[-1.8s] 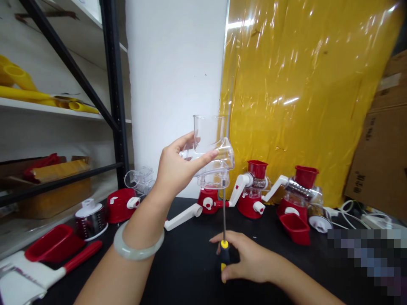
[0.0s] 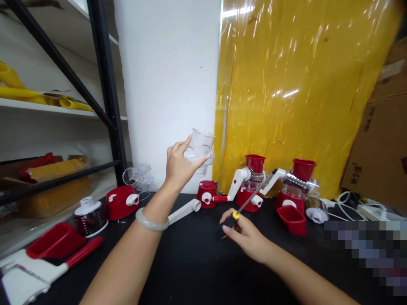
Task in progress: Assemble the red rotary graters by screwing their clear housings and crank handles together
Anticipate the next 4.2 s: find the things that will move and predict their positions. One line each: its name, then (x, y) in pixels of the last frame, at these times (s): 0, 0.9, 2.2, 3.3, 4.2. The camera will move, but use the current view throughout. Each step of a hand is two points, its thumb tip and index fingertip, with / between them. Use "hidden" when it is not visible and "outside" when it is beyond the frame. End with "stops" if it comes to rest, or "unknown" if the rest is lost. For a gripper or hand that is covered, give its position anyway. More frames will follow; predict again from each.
clear plastic grater housing: (200, 151) (199, 141) (206, 145) (209, 148) (209, 148)
black and yellow screwdriver: (240, 211) (226, 222) (227, 221) (224, 224) (223, 223)
left hand: (204, 152)/(191, 140) (201, 137)/(192, 131) (209, 143)/(196, 130) (212, 147)/(198, 130) (213, 146)/(199, 131)
right hand: (221, 225)/(221, 225) (217, 235)/(227, 244) (218, 234)/(225, 243) (215, 240)/(221, 247) (220, 241)/(217, 230)

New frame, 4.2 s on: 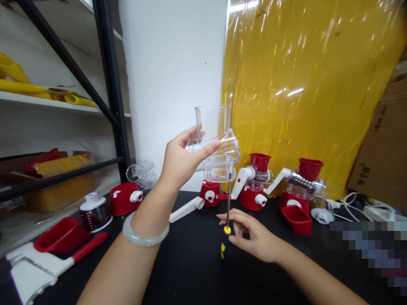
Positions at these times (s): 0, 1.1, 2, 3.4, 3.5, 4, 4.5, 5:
black and yellow screwdriver: (228, 222) (227, 224) (229, 226) (230, 229) (231, 229) (231, 229) (231, 232) (230, 234)
right hand: (225, 240)/(221, 229) (224, 240)/(224, 224) (227, 244)/(220, 226) (226, 261)/(229, 236) (227, 257)/(220, 228) (226, 252)/(219, 236) (227, 259)/(230, 241) (229, 268)/(227, 234)

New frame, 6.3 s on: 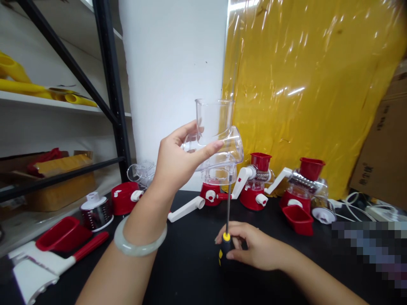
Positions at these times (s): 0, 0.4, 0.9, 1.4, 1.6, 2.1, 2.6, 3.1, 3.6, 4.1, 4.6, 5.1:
right hand: (226, 261)/(219, 246) (225, 266)/(217, 244) (223, 270)/(223, 244) (223, 267)/(222, 238) (224, 254)/(216, 238) (224, 243)/(215, 238) (224, 250)/(220, 243) (221, 259)/(226, 244) (226, 243)/(215, 241) (225, 257)/(217, 230) (225, 249)/(218, 239) (224, 261)/(225, 247)

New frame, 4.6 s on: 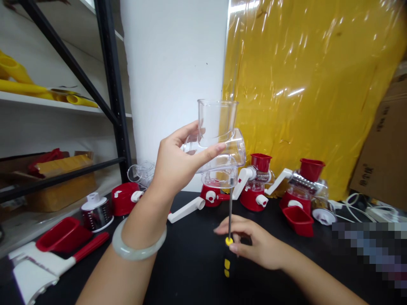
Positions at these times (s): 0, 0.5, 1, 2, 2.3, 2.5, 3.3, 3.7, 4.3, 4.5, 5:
clear plastic grater housing: (218, 145) (218, 144) (218, 144) (218, 144) (218, 143) (215, 143) (198, 145) (197, 144) (207, 140) (207, 141) (211, 145)
black and yellow screwdriver: (230, 233) (230, 234) (231, 236) (230, 234) (228, 230) (228, 229) (226, 225) stops
left hand: (226, 147)/(209, 124) (225, 146)/(207, 123) (225, 146)/(206, 122) (226, 147)/(207, 122) (225, 146)/(206, 122) (218, 143)/(204, 124) (183, 137)/(198, 142) (183, 137)/(198, 143) (204, 131)/(185, 125) (206, 132)/(186, 126) (211, 136)/(191, 127)
right hand: (226, 250)/(218, 239) (224, 262)/(225, 248) (224, 264)/(228, 247) (220, 274)/(221, 259) (218, 261)/(219, 253) (218, 260)/(219, 252) (219, 257)/(218, 252) stops

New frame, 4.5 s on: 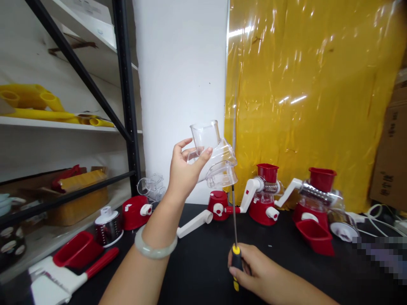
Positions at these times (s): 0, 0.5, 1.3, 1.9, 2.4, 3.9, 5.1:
clear plastic grater housing: (212, 155) (216, 159) (218, 161) (221, 160) (222, 161) (223, 163) (228, 165)
black and yellow screwdriver: (235, 240) (236, 239) (237, 239) (237, 242) (238, 244) (240, 248) (245, 254)
left hand: (211, 148)/(192, 142) (216, 151)/(197, 142) (218, 155)/(201, 143) (220, 155)/(202, 142) (224, 157)/(202, 140) (229, 159)/(202, 138) (232, 162)/(204, 138)
right hand: (231, 274)/(230, 271) (232, 274)/(231, 271) (231, 274)/(231, 272) (229, 270)/(236, 252) (234, 269)/(232, 244) (234, 270)/(239, 264) (244, 297)/(233, 267)

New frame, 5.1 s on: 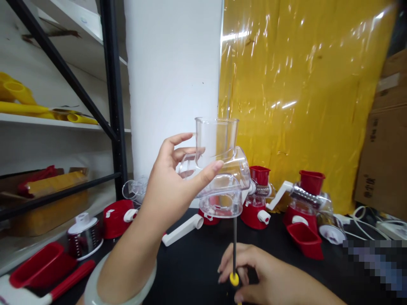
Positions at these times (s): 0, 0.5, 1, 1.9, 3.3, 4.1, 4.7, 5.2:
clear plastic grater housing: (217, 169) (220, 171) (220, 171) (220, 171) (199, 195) (202, 217) (202, 222) (216, 235)
black and yellow screwdriver: (235, 265) (238, 269) (238, 271) (238, 271) (248, 208) (245, 249) (242, 259) (241, 259)
left hand: (221, 166)/(192, 138) (226, 168)/(194, 138) (225, 169)/(194, 138) (224, 166)/(192, 138) (197, 186)/(186, 177) (200, 213)/(190, 202) (197, 208)/(196, 217) (209, 219)/(212, 226)
right hand: outside/(222, 280) (229, 295)/(224, 279) (214, 290)/(225, 282) outside/(218, 296) (242, 220)/(249, 230) (257, 261)/(259, 262) (254, 268)/(255, 266) (244, 256)/(240, 220)

